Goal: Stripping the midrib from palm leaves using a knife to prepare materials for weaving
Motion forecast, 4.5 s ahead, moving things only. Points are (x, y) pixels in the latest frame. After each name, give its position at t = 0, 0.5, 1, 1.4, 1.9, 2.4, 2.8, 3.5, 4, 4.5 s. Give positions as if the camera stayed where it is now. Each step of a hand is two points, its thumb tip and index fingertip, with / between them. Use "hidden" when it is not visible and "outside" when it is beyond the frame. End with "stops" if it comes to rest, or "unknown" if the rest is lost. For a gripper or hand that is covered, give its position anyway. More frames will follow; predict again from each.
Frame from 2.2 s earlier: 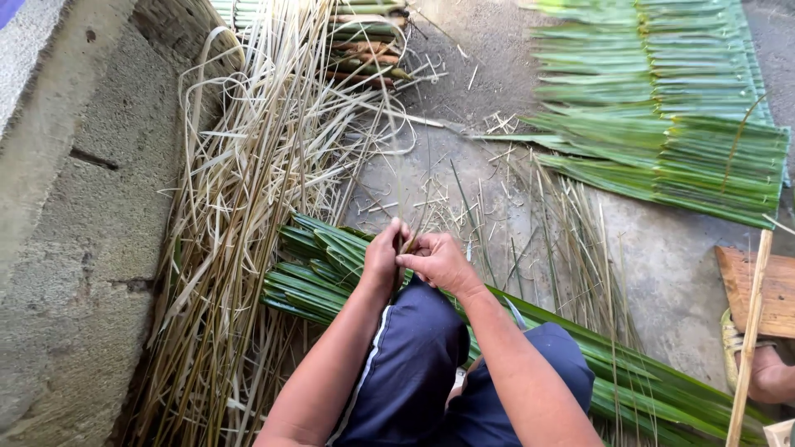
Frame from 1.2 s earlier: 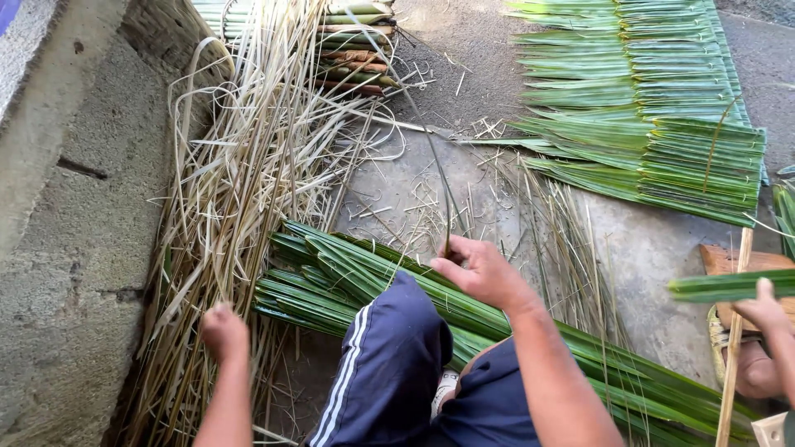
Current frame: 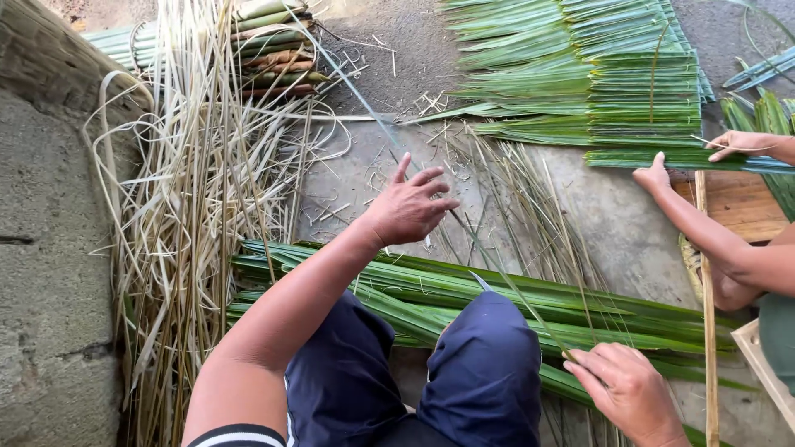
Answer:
thin green palm midrib strip: (478, 246) (609, 172) (727, 354) (654, 332) (581, 330) (529, 336) (516, 287) (484, 120) (473, 185) (575, 199)
small knife with wooden handle: (482, 283) (482, 283) (482, 283) (482, 283) hidden hidden hidden (483, 299) (485, 276) (487, 238)
left hand: (443, 211)/(453, 199) (422, 187)/(421, 155) (427, 218)/(428, 197) (448, 232)/(450, 207) (523, 292)/(570, 269) (500, 294)/(506, 286) (466, 268)/(474, 267) (419, 197)/(436, 180) (429, 227)/(441, 215) (450, 235)/(450, 236)
right hand: (572, 370)/(571, 356) (611, 206)/(598, 204) (686, 302)/(683, 272) (611, 385)/(612, 374) (538, 412)/(528, 395) (589, 429)/(584, 409) (653, 354)/(670, 337) (487, 336)/(501, 320) (475, 317)/(477, 301) (492, 236)/(480, 262)

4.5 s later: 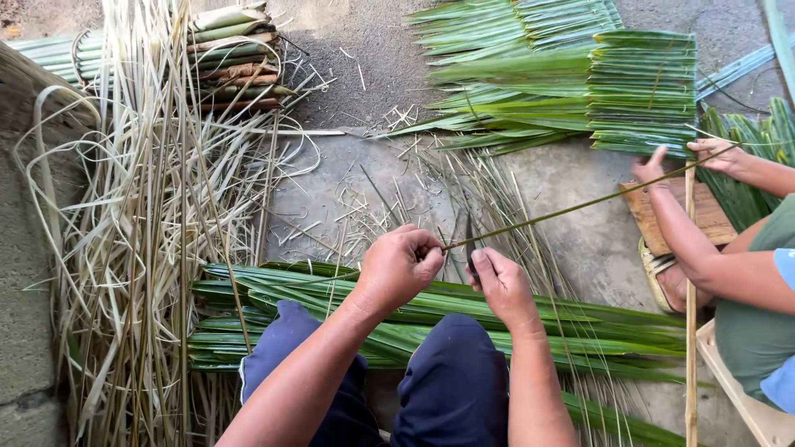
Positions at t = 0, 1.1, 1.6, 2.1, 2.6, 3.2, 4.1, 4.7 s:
thin green palm midrib strip: (559, 214) (555, 219) (454, 254) (455, 255) (294, 228) (447, 247) (459, 242) (527, 275)
small knife with wooden handle: (471, 252) (459, 246) (468, 271) (463, 271) (502, 286) (485, 262) (503, 260) (597, 328)
left hand: (437, 253)/(438, 254) (438, 251)/(438, 251) (444, 258)/(446, 254) (446, 255)/(435, 255) (397, 230)/(395, 234) (436, 256)/(437, 251) (432, 254)/(433, 246) (118, 246)/(89, 244)
right hand: (477, 251)/(467, 277) (468, 242)/(453, 275) (470, 243)/(458, 292) (478, 253)/(473, 303) (542, 266)/(513, 300) (458, 245)/(461, 242) (492, 238)/(482, 233) (594, 301)/(594, 300)

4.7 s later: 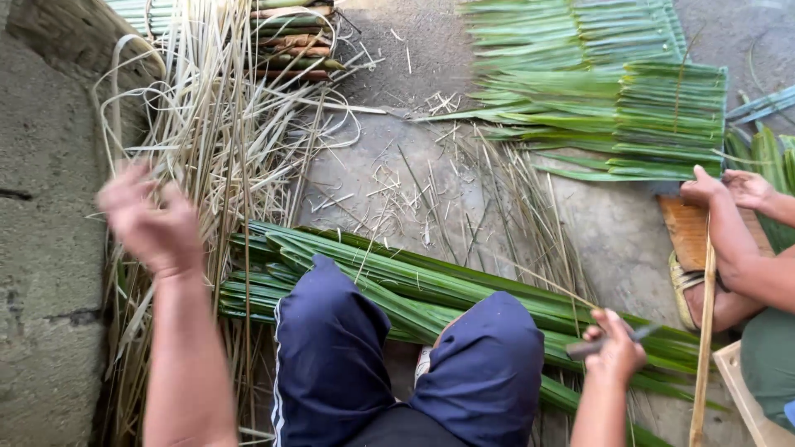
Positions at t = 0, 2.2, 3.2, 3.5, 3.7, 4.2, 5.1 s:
thin green palm midrib strip: (547, 282) hidden (379, 245) (369, 232) (358, 224) (356, 224) (321, 252)
small knife with wooden handle: (612, 341) hidden (525, 275) (408, 234) (376, 249) (371, 260) (371, 258)
right hand: (612, 316)/(613, 315) (549, 403)/(560, 386) (525, 286)/(514, 278) (407, 235)/(398, 215) (366, 237)/(357, 217) (358, 245)/(352, 232) (358, 237)/(347, 226)

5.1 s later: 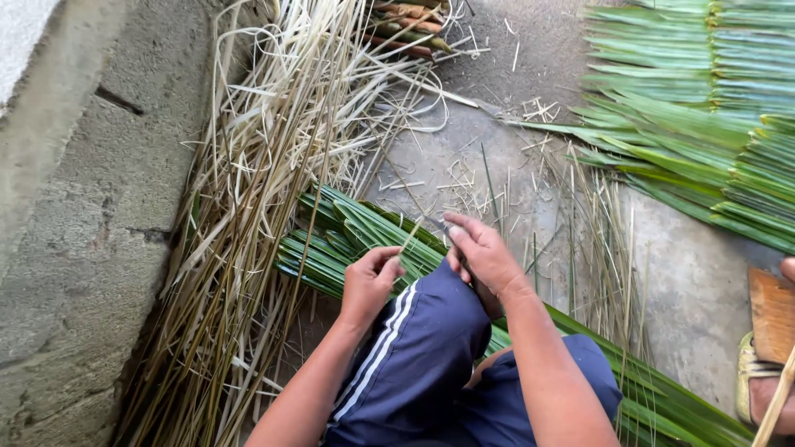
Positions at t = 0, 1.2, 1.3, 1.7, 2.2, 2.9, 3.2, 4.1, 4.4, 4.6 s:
thin green palm midrib strip: (412, 233) (430, 243) (427, 251) (424, 235) (440, 226) (438, 232) (428, 245) (451, 230) (444, 237) (441, 240)
small knife with wooden handle: (462, 255) (464, 248) (469, 245) (462, 251) (462, 247) (467, 244) stops
left hand: (398, 261)/(403, 250) (411, 265)/(417, 259) (406, 272)/(412, 266) (418, 238)/(421, 230) (435, 230)/(436, 221) (427, 240)/(428, 233) (415, 255)/(418, 249) (445, 237)/(452, 232) (436, 246)/(443, 240) (429, 253)/(436, 247)
right hand: (456, 229)/(445, 214) (458, 222)/(446, 209) (466, 219)/(454, 206) (454, 227)/(441, 211) (451, 225)/(442, 214) (457, 219)/(448, 209) (470, 214)/(463, 204) (461, 225)/(451, 216) (461, 225)/(454, 220) (461, 224)/(457, 222)

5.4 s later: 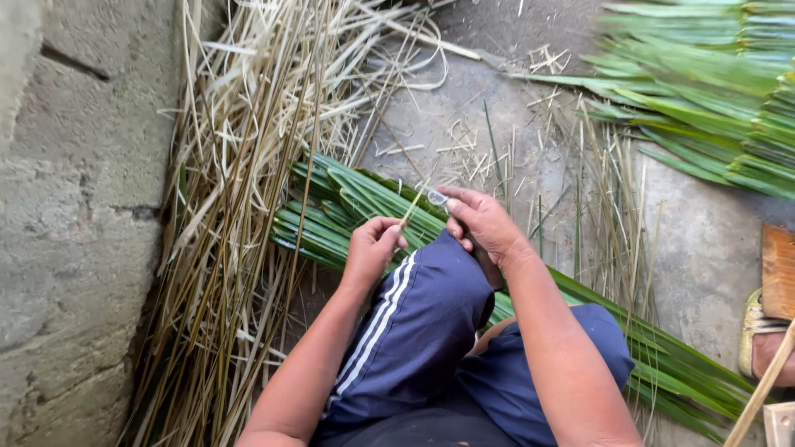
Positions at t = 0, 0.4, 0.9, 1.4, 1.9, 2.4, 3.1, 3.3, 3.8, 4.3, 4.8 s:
thin green palm midrib strip: (411, 209) (441, 190) (431, 208) (419, 222) (419, 207) (428, 206) (441, 224) (451, 212) (453, 215) (446, 223) (429, 208)
small knife with wooden handle: (462, 228) (461, 225) (461, 223) (465, 230) (472, 233) (479, 225) (482, 241) (483, 241) (482, 240) (480, 244) (498, 230)
left hand: (397, 230)/(403, 224) (428, 205)/(433, 202) (423, 217)/(430, 213) (402, 241)/(409, 235) (411, 221)/(420, 202) (440, 178)/(449, 170) (448, 208)/(450, 212) (448, 206)/(449, 210) (447, 212)/(448, 213) (442, 220)/(444, 224) (420, 208)/(425, 210)
right hand: (450, 205)/(441, 189) (447, 203)/(436, 185) (452, 202)/(443, 193) (454, 198)/(448, 189) (459, 232)/(460, 215) (476, 195)/(476, 196) (474, 219)/(463, 199) (474, 219)/(463, 196) (470, 225)/(456, 201) (465, 231)/(455, 199) (492, 202)/(491, 170)

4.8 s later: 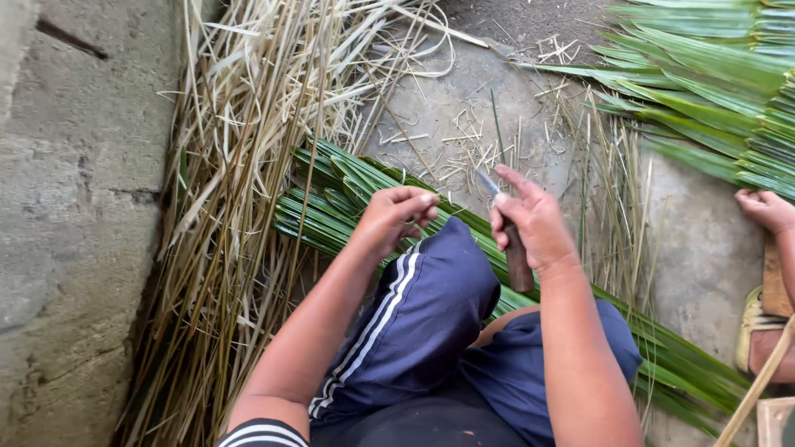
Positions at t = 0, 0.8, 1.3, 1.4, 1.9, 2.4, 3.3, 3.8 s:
thin green palm midrib strip: (439, 200) (455, 206) (461, 212) (461, 212) (459, 218) (440, 214) (469, 191) (467, 194)
small knife with wooden handle: (508, 223) (489, 229) (487, 233) (486, 233) (487, 235) (500, 226) (492, 226) (503, 221)
left hand: (430, 199)/(434, 202) (454, 205)/(456, 208) (448, 215)/(453, 212) (448, 217)/(453, 213) (447, 220)/(449, 221) (434, 216)/(437, 215) (467, 196)/(469, 192) (465, 203)/(467, 196)
right hand: (503, 195)/(503, 163) (479, 214)/(466, 192) (476, 222)/(461, 201) (476, 224)/(461, 202) (474, 227)/(460, 208) (491, 202)/(486, 173) (484, 200)/(476, 183) (495, 184)/(490, 170)

